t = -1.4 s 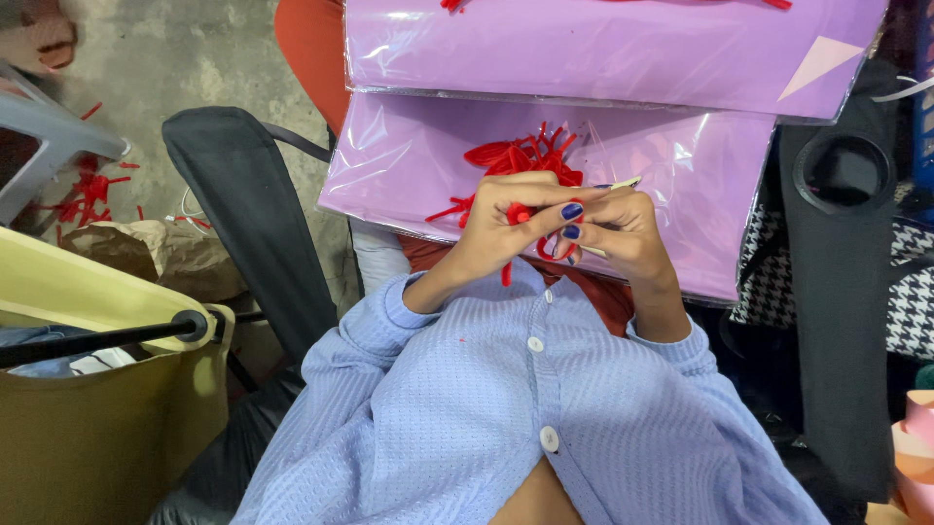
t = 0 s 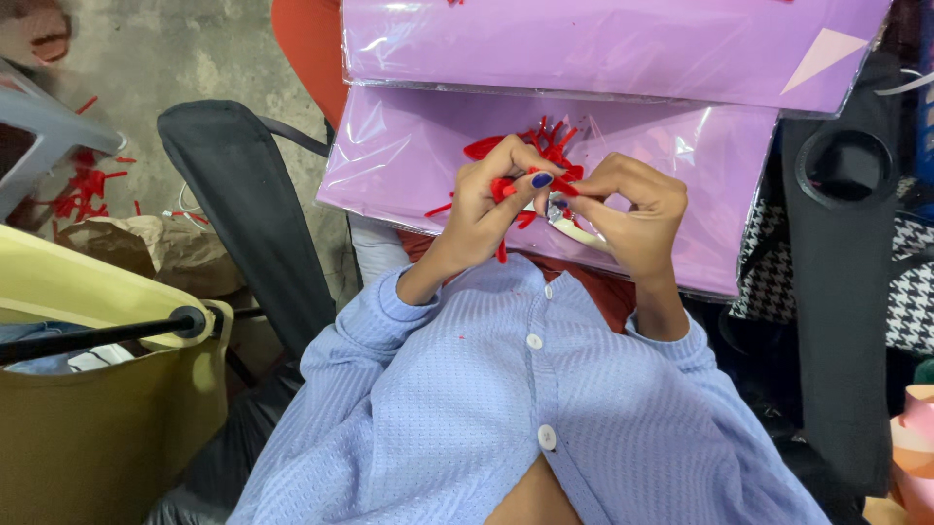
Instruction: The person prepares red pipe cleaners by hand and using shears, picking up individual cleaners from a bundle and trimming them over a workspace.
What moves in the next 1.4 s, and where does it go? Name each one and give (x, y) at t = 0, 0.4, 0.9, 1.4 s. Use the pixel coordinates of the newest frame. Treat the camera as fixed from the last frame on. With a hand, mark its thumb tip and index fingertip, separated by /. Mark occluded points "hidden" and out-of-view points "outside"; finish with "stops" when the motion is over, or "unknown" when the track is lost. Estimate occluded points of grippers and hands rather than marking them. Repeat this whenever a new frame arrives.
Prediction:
long bent red pipe cleaners: (502, 201) (485, 185) (500, 180) (497, 175)
short folded red pipe cleaner: (559, 185) (580, 155) (590, 128) (526, 139)
left hand: (547, 175)/(561, 171) (515, 133)/(548, 105) (525, 123)/(560, 91) (520, 120)/(552, 109)
right hand: (559, 188)/(571, 186) (577, 173)/(589, 173) (585, 160)/(586, 165) (541, 174)/(554, 154)

